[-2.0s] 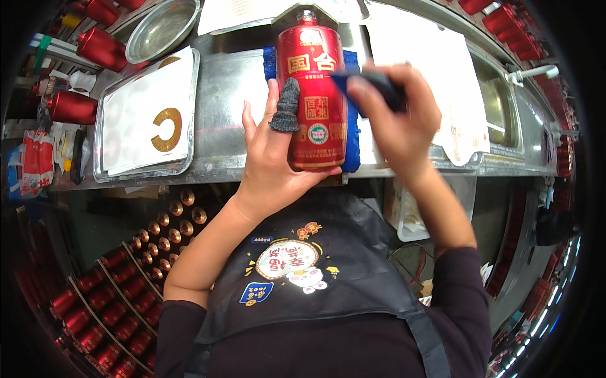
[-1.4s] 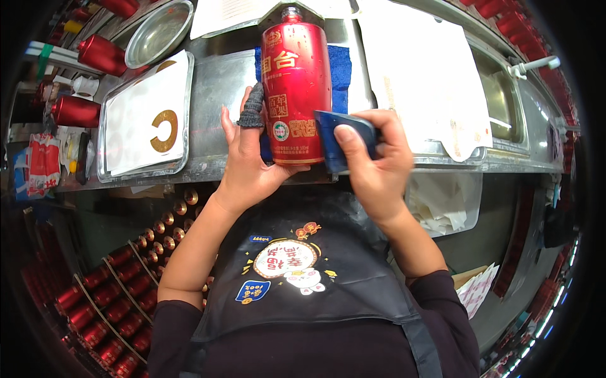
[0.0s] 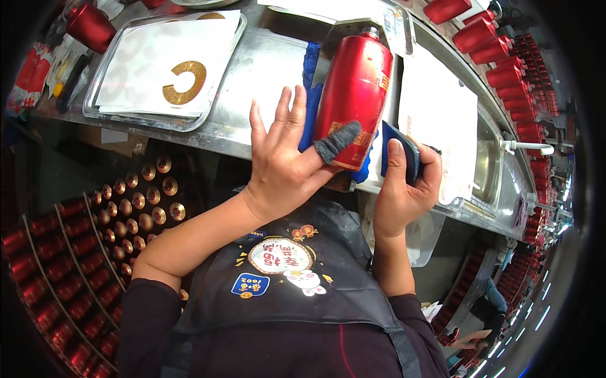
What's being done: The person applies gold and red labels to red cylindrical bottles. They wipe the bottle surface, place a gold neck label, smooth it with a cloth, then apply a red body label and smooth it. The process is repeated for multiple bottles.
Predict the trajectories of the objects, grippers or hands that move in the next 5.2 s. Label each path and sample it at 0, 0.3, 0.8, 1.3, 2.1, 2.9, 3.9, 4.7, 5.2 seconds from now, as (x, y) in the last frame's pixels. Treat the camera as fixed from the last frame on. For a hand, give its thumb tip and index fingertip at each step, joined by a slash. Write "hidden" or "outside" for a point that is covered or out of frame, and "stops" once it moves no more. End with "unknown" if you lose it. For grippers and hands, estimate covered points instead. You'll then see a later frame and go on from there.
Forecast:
red bottle with gold lettering: (354, 99) (359, 93) (361, 95) (356, 100) (353, 101) (351, 100) (345, 101) (342, 101) (351, 105)
blue squeegee card: (401, 151) (336, 160) (343, 149) (366, 173) (415, 72) (365, 145) (386, 144) (359, 190) (416, 104)
left hand: (334, 165)/(346, 131) (330, 159)/(324, 119) (318, 170)/(287, 99) (347, 168)/(350, 105) (322, 173)/(322, 103) (320, 176)/(321, 105) (313, 167)/(317, 128) (321, 171)/(313, 113) (310, 125)/(311, 106)
right hand: (390, 146)/(403, 143) (337, 168)/(336, 148) (342, 170)/(336, 149) (367, 183)/(374, 172) (388, 88)/(398, 82) (369, 146)/(376, 140) (379, 140)/(387, 135) (352, 182)/(364, 172) (413, 105)/(418, 96)

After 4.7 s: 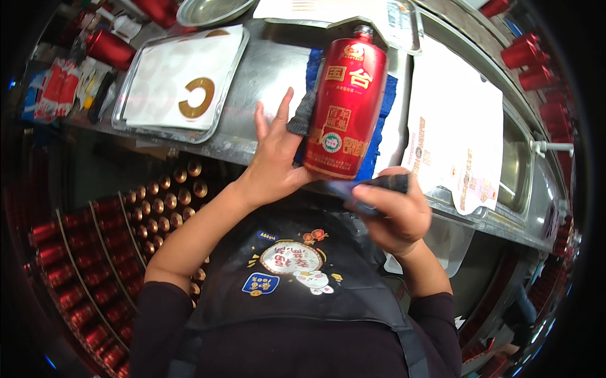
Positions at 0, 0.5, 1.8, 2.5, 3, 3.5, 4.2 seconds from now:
red bottle with gold lettering: (347, 106) (352, 110) (174, 279) (227, 244) (217, 260) stops
blue squeegee card: (365, 197) (428, 103) hidden hidden hidden hidden hidden
plain red bottle: (159, 9) (159, 9) (159, 9) (159, 9) (159, 9) (140, 10) (136, 40)
left hand: (331, 176)/(322, 119) (314, 132)/(317, 113) (185, 270)/(181, 278) (232, 243)/(229, 242) (172, 227)/(173, 227) outside (80, 35)/(107, 23)
right hand: (360, 188)/(366, 178) (424, 104)/(430, 94) (231, 192)/(165, 166) (297, 145)/(268, 84) (327, 162)/(314, 106) (403, 154)/(409, 123) (364, 136)/(365, 104)

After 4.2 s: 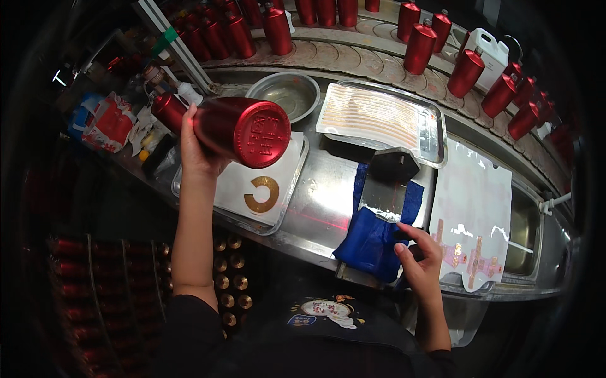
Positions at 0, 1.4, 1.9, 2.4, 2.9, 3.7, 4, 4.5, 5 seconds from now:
blue squeegee card: hidden hidden hidden hidden (304, 271) (382, 221) (381, 205) (371, 213) (373, 215)
plain red bottle: (239, 130) (329, 182) stops
gold C-shaped neck label: (262, 195) (266, 189) (223, 161) (205, 153) (268, 206) (338, 182) (343, 175) (337, 179) (338, 179)
left hand: (189, 101)/(213, 100) (255, 198)/(234, 176) (215, 160)/(194, 152) (197, 152)/(191, 147) (256, 193)/(246, 162) (318, 182)/(301, 155) (300, 177)/(287, 156) (325, 185)/(316, 156) (324, 185)/(315, 156)
right hand: (398, 249)/(402, 227) (401, 234)/(403, 211) (401, 231)/(405, 210) (375, 250)/(376, 224) (288, 231)/(278, 225) (360, 178)/(364, 136) (371, 165)/(367, 147) (351, 179)/(361, 156) (354, 174)/(358, 155)

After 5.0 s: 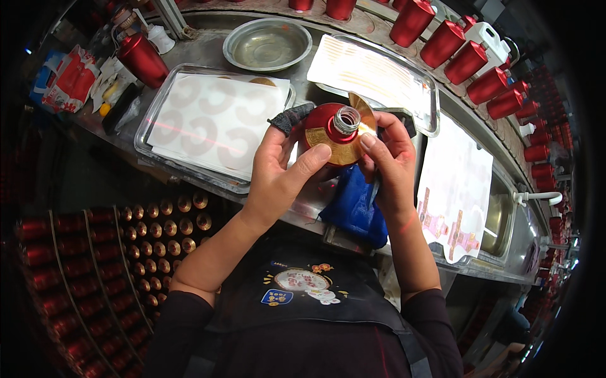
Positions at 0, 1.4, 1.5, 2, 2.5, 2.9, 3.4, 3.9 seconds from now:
blue squeegee card: (374, 187) hidden hidden hidden (376, 174) (372, 176) (370, 175) (377, 174)
gold C-shaped neck label: (345, 143) (340, 142) (342, 140) (342, 142) (338, 139) stops
left hand: (326, 147)/(314, 111) (333, 162)/(305, 115) (343, 193)/(321, 140) (332, 182)/(320, 150) (348, 193)/(342, 154) (344, 167)/(317, 113) (340, 171)/(333, 129) (338, 179)/(321, 108)
right hand: (358, 138)/(363, 117) (351, 143)/(362, 115) (351, 145)/(365, 114) (350, 145)/(361, 113) (360, 125)/(359, 110) (355, 124)/(353, 106) (352, 124)/(351, 109) (355, 130)/(354, 112)

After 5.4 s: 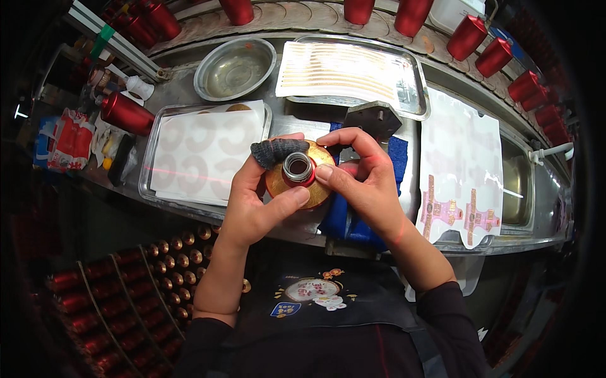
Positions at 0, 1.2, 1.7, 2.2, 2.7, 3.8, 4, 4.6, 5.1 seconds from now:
blue squeegee card: hidden hidden hidden (355, 198) (357, 162) (309, 224) (309, 219) (332, 202) (337, 200)
plain red bottle: (299, 178) (300, 177) (299, 177) (301, 177) (302, 180) (310, 175) (313, 174) stops
gold C-shaped neck label: (303, 182) (304, 181) (303, 182) (304, 182) (304, 184) (314, 180) (318, 177) stops
left hand: (304, 192)/(298, 140) (307, 196)/(294, 141) (313, 196)/(296, 138) (311, 202)/(298, 139) (314, 204)/(299, 141) (331, 200)/(305, 146) (334, 194)/(302, 150) (344, 197)/(292, 142) (336, 205)/(295, 146)
right hand: (321, 169)/(321, 146) (318, 186)/(320, 150) (327, 181)/(324, 150) (349, 194)/(361, 169) (344, 148)/(355, 132) (329, 225)/(315, 225) (330, 220)/(316, 221) (341, 205)/(333, 204) (340, 205)/(335, 201)

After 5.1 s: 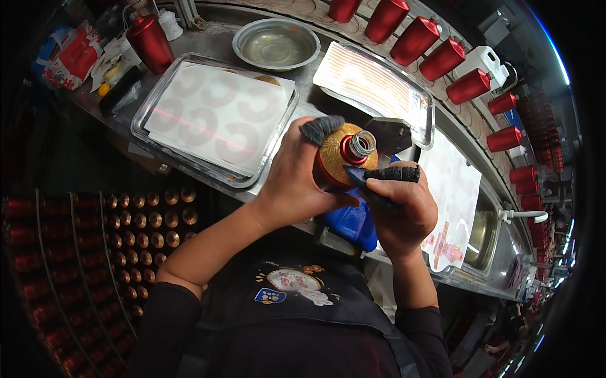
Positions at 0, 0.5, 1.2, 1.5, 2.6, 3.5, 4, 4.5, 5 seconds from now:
blue squeegee card: (365, 183) (364, 185) (319, 200) (327, 216) (394, 168) (347, 211) (390, 157) (393, 164) (358, 123)
plain red bottle: (345, 159) (348, 160) (341, 157) (338, 156) (342, 162) (344, 158) (337, 169) (336, 171) (336, 178)
gold C-shaped neck label: (345, 159) (349, 161) (343, 160) (339, 159) (344, 165) (347, 159) (336, 173) (337, 173) (337, 182)
left hand: (350, 192)/(338, 127) (353, 190)/(347, 132) (347, 183)/(329, 132) (353, 186)/(330, 135) (332, 199)/(341, 139) (342, 197)/(324, 112) (334, 205)/(345, 137) (337, 215)/(340, 129) (326, 217)/(333, 130)
right hand: (361, 190)/(368, 182) (356, 191)/(366, 182) (336, 209)/(330, 198) (351, 207)/(351, 201) (389, 160)/(395, 150) (349, 217)/(347, 210) (377, 150)/(383, 142) (381, 153)/(388, 146) (343, 129)/(344, 116)

